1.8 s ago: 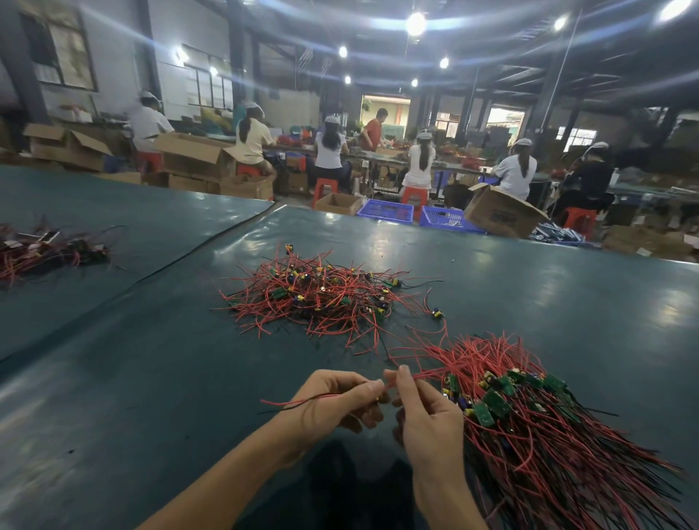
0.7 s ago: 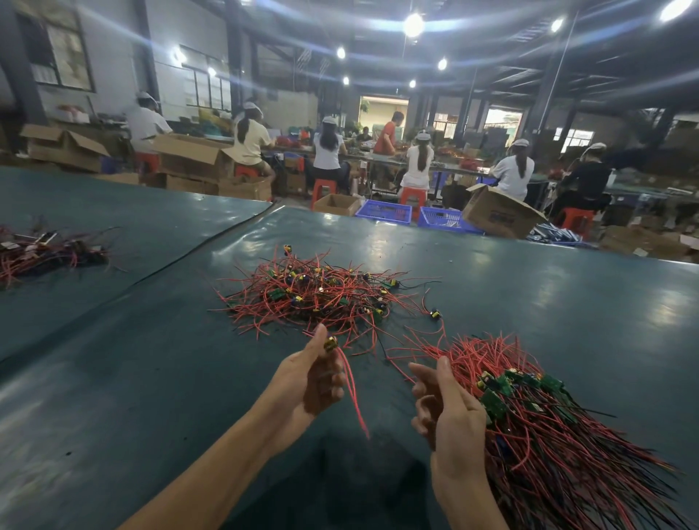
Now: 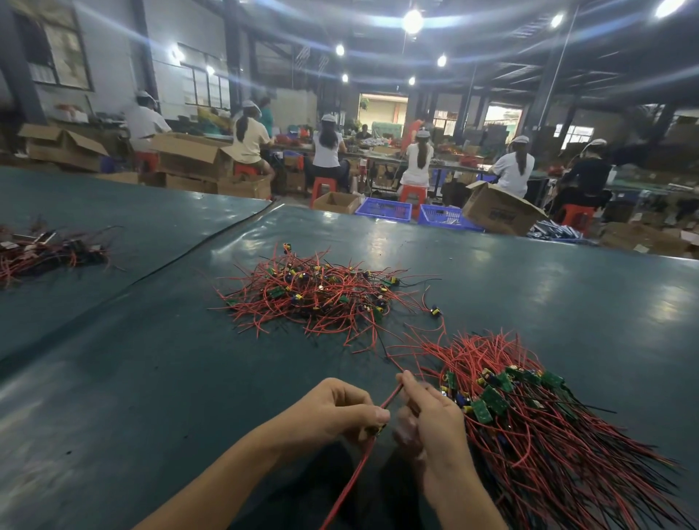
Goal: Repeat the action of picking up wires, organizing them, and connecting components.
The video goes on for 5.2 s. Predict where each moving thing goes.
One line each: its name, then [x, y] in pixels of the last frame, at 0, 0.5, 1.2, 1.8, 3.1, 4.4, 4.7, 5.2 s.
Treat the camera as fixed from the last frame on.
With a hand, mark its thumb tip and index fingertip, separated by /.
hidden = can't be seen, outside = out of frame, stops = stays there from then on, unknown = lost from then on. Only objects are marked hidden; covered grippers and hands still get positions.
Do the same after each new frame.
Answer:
small circuit board with red and black wires: [378, 424] [372, 415] [365, 410] [433, 359] hidden hidden hidden hidden
small circuit board with red and black wires: hidden hidden hidden hidden [337, 331] [355, 362] [359, 378] [361, 392]
left hand: [394, 415]/[380, 435] [389, 397]/[368, 422] [382, 398]/[365, 430] [352, 363]/[376, 385] [347, 346]/[353, 361] [351, 355]/[350, 364] [353, 366]/[345, 383] [353, 377]/[353, 393]
right hand: [398, 376]/[396, 386] [404, 361]/[386, 382] [445, 353]/[431, 373] [465, 366]/[441, 369] [392, 362]/[387, 361] [414, 382]/[403, 348] [385, 376]/[389, 353] [369, 387]/[360, 383]

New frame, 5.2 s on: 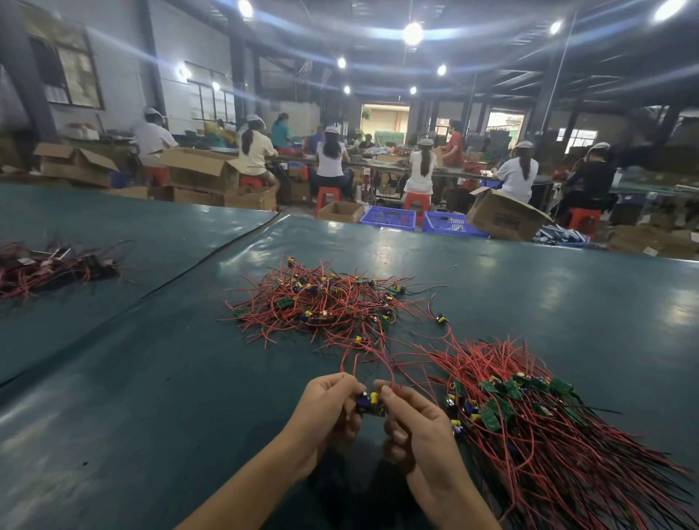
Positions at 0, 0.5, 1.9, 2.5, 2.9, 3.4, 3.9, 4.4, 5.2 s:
small circuit board with red and black wires: [369, 402] [384, 386] [380, 394] [371, 389] [360, 352] [331, 350] [364, 376] [363, 377] [372, 383]
left hand: [361, 387]/[362, 403] [351, 376]/[345, 376] [403, 396]/[396, 401] [398, 386]/[385, 400] [355, 352]/[367, 361] [334, 337]/[341, 361] [365, 371]/[373, 400] [379, 369]/[384, 394] [394, 384]/[382, 410]
right hand: [377, 397]/[368, 393] [409, 377]/[402, 381] [393, 380]/[375, 392] [460, 367]/[443, 367] [459, 368]/[433, 369] [465, 365]/[408, 374] [398, 374]/[378, 385] [416, 367]/[395, 376] [398, 371]/[380, 375]

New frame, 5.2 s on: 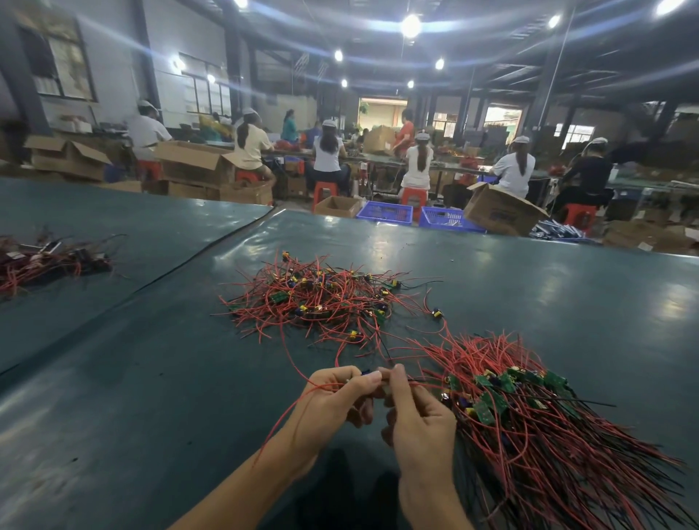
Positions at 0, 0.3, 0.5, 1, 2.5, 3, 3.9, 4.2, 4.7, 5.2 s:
small circuit board with red and black wires: [366, 376] [365, 378] [367, 381] [405, 379] hidden hidden hidden hidden hidden hidden
small circuit board with red and black wires: hidden hidden hidden hidden [319, 318] [324, 328] [381, 396] [365, 386] [368, 387] [369, 376]
left hand: [387, 377]/[376, 403] [381, 371]/[381, 402] [373, 361]/[380, 404] [365, 355]/[367, 406] [322, 327]/[316, 311] [336, 327]/[329, 322] [392, 397]/[391, 390] [363, 368]/[368, 376] [364, 370]/[363, 369] [353, 364]/[351, 361]
right hand: [392, 364]/[373, 369] [455, 355]/[430, 364] [403, 366]/[391, 413] [419, 358]/[399, 402] [396, 390]/[398, 377] [411, 387]/[410, 379] [390, 370]/[382, 394] [408, 368]/[401, 381] [394, 370]/[406, 375] [394, 367]/[390, 378]

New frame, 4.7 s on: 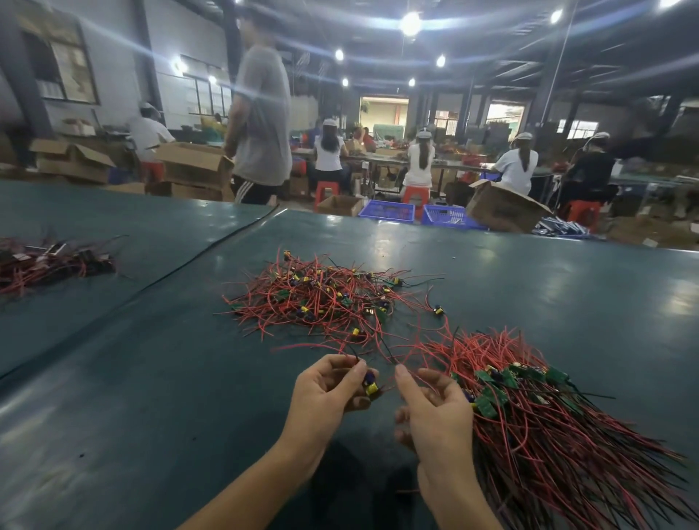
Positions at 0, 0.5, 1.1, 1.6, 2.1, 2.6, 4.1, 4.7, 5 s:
small circuit board with red and black wires: [370, 384] [371, 373] [368, 391] [359, 378] [364, 378] [361, 380] [355, 380] [348, 355] [338, 354]
left hand: [366, 367]/[365, 366] [354, 361]/[353, 358] [370, 364]/[370, 366] [367, 359]/[373, 370] [376, 365]/[376, 374] [368, 361]/[371, 374] [384, 384]/[375, 381] [361, 362]/[365, 353] [339, 341]/[352, 342]
right hand: [396, 367]/[407, 372] [395, 365]/[392, 375] [389, 366]/[376, 380] [407, 364]/[403, 376] [391, 362]/[379, 380] [399, 356]/[381, 384] [397, 362]/[377, 375] [452, 357]/[427, 360] [464, 351]/[426, 358]

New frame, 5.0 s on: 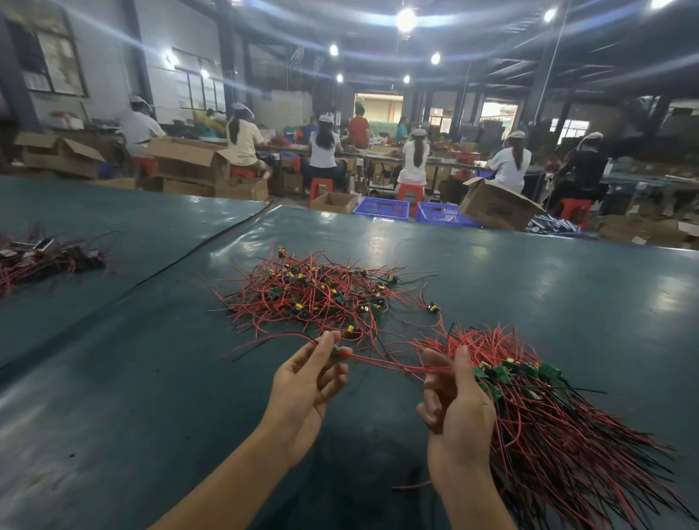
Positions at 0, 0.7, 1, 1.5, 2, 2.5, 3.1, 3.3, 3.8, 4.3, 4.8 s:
small circuit board with red and black wires: [332, 351] [374, 374] [374, 367] [361, 364] [366, 377] [346, 353] [407, 370] [453, 368] hidden hidden hidden
left hand: [334, 338]/[346, 339] [368, 372]/[383, 356] [391, 381]/[392, 373] [373, 369]/[383, 368] [388, 382]/[390, 378] [365, 357]/[372, 350] [371, 368]/[362, 344] [363, 370]/[365, 352] [305, 321]/[304, 299] [292, 324]/[285, 313] [296, 320]/[293, 318]
right hand: [458, 347]/[420, 354] [392, 358]/[370, 362] [395, 357]/[375, 356] [451, 348]/[432, 350] [395, 357]/[375, 362] [444, 347]/[436, 354] [423, 356]/[383, 382] [455, 358]/[430, 353] [434, 352]/[440, 344] [426, 354]/[433, 343] [414, 354]/[422, 345]

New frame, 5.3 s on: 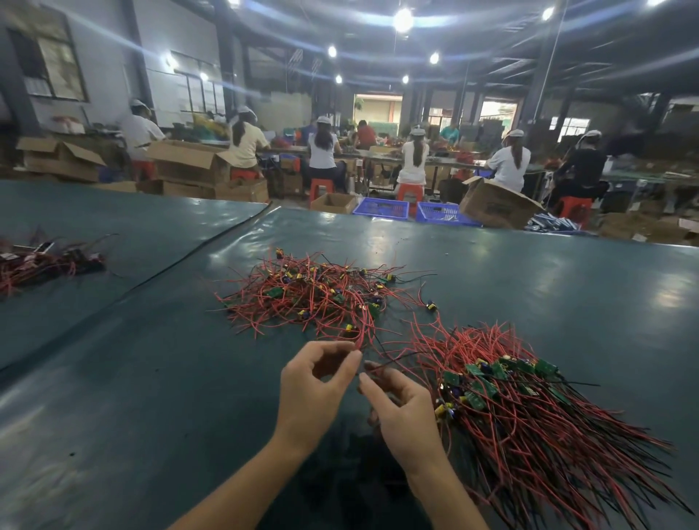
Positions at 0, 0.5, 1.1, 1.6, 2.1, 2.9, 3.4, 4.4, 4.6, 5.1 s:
small circuit board with red and black wires: [358, 364] [364, 373] [359, 363] [337, 348] [370, 382] [381, 410] [380, 403] [417, 362] [442, 368] hidden
left hand: [355, 357]/[354, 349] [372, 371]/[374, 372] [365, 363]/[367, 362] [335, 340]/[342, 346] [383, 363]/[387, 385] [406, 392]/[408, 425] [399, 383]/[406, 414] [374, 382]/[384, 405] [412, 426]/[409, 453] [307, 321]/[306, 315]
right hand: [358, 375]/[355, 370] [388, 359]/[374, 360] [369, 358]/[358, 374] [440, 347]/[426, 348] [381, 356]/[357, 374] [440, 347]/[424, 355] [406, 353]/[393, 365] [419, 345]/[405, 355] [437, 343]/[422, 381] [364, 385]/[372, 357]

